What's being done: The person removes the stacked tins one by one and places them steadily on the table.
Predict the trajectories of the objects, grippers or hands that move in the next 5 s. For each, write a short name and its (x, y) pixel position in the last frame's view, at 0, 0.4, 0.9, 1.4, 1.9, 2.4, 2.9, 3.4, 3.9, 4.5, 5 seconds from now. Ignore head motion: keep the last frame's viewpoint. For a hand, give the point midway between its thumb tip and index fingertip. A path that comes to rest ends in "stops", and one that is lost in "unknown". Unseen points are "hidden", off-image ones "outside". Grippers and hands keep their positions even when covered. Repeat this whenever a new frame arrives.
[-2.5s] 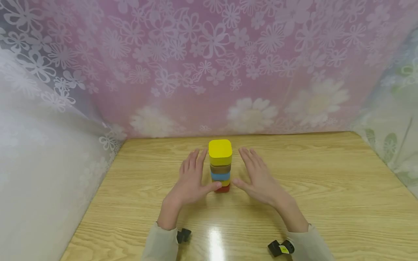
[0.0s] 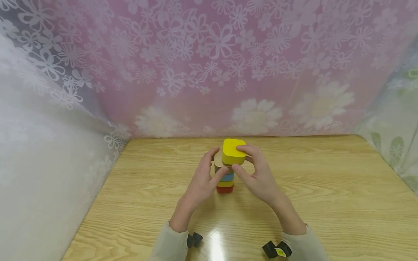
yellow square tin: (234, 151) (238, 152) (248, 154) (250, 156) (251, 163) (249, 169) (247, 178) (247, 183) stops
right hand: (239, 158) (242, 158) (253, 161) (255, 164) (254, 171) (254, 176) (252, 184) (253, 189) (254, 189) (253, 187) (250, 166)

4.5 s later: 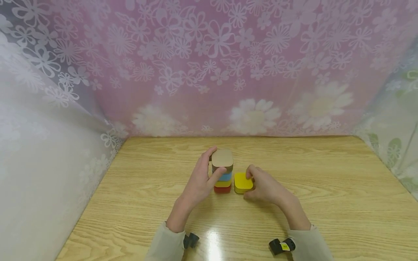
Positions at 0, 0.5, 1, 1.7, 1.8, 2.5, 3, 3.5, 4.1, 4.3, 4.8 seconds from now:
tan square tin: (222, 160) (222, 160) (222, 160) (222, 160) (222, 160) (223, 161) (223, 161) (224, 161) (231, 162) (236, 161) (248, 160)
left hand: (225, 157) (225, 157) (225, 158) (226, 159) (225, 159) (224, 162) (226, 167) stops
right hand: (251, 187) (247, 167) (240, 162) (229, 157) (224, 161) (224, 165) (224, 166) (226, 165) (232, 164) (237, 163) (250, 160)

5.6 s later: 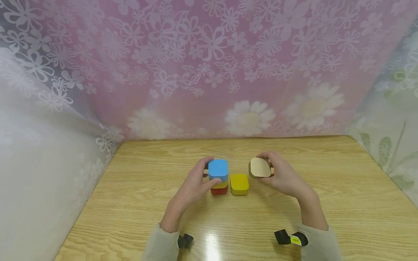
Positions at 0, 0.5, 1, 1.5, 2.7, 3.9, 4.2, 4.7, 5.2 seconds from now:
tan square tin: (259, 168) (262, 176) (262, 181) stops
right hand: (262, 169) (265, 177) (264, 183) (264, 186) (255, 168) (222, 175) stops

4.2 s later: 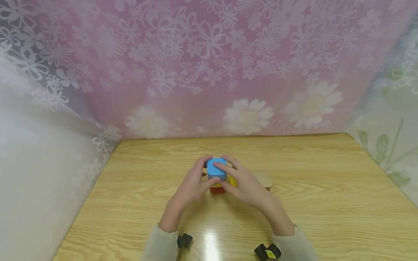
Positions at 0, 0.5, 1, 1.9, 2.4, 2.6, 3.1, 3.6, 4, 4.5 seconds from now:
blue square tin: (217, 169) (217, 169) (217, 169) (217, 169) (217, 169) (217, 169) (221, 168) (229, 168) (243, 162) (262, 159)
left hand: (221, 166) (220, 167) (220, 168) (220, 169) (219, 169) (219, 169) (218, 168) (219, 169) (223, 176) (223, 178)
right hand: (221, 173) (221, 173) (222, 173) (220, 173) (219, 172) (220, 172) (224, 171) (233, 170) (247, 164) (266, 161)

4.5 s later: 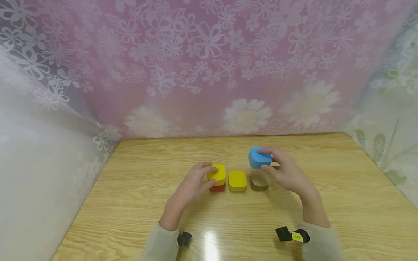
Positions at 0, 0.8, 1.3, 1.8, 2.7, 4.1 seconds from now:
blue square tin: (260, 158) (280, 166) (287, 167) (286, 176) (283, 180) (283, 178)
right hand: (264, 160) (283, 166) (289, 165) (288, 174) (285, 179) (228, 173)

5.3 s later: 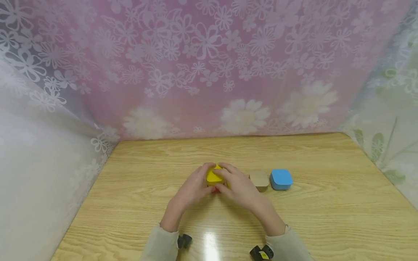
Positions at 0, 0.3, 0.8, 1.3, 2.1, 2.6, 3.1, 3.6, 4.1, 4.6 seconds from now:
yellow square tin: (215, 175) (215, 176) (215, 177) (217, 177) (232, 168) (244, 163) (260, 156) (279, 153) (295, 153) (307, 159)
right hand: (219, 179) (217, 179) (216, 178) (218, 177) (233, 169) (245, 163) (260, 157) (279, 153) (294, 152) (306, 155)

